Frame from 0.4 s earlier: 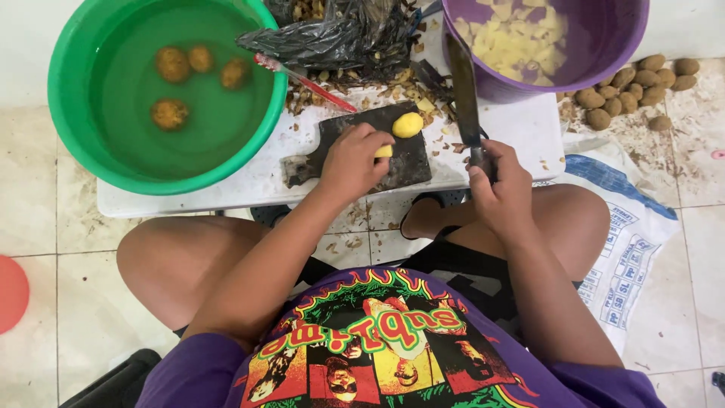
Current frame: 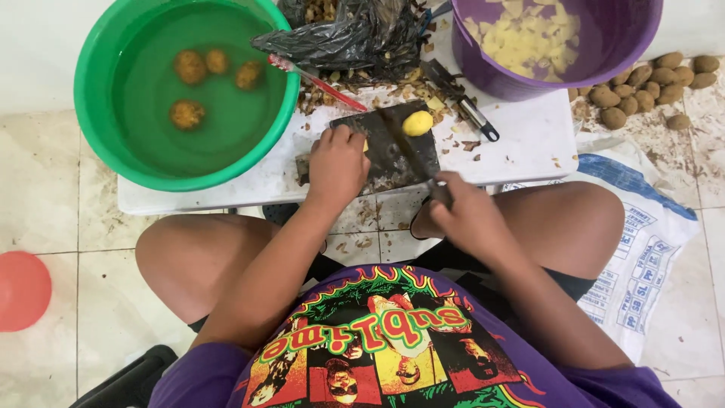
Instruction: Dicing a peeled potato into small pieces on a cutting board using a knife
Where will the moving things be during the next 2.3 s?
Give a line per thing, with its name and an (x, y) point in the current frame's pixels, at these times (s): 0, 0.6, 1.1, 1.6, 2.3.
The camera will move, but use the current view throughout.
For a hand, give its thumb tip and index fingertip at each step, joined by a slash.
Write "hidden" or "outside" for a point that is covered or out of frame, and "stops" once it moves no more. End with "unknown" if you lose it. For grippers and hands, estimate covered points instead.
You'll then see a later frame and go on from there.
kitchen knife with dark blade: (413, 158) (391, 172) (388, 171) (387, 173) (392, 178)
peeled yellow potato piece: (364, 146) (369, 164) (371, 160) stops
left hand: (360, 156)/(359, 141) (367, 174)/(375, 159) (369, 164)/(370, 157) stops
right hand: (434, 205)/(435, 178) (406, 216)/(409, 189) (406, 217)/(408, 189) (410, 221)/(409, 195) (412, 225)/(410, 199)

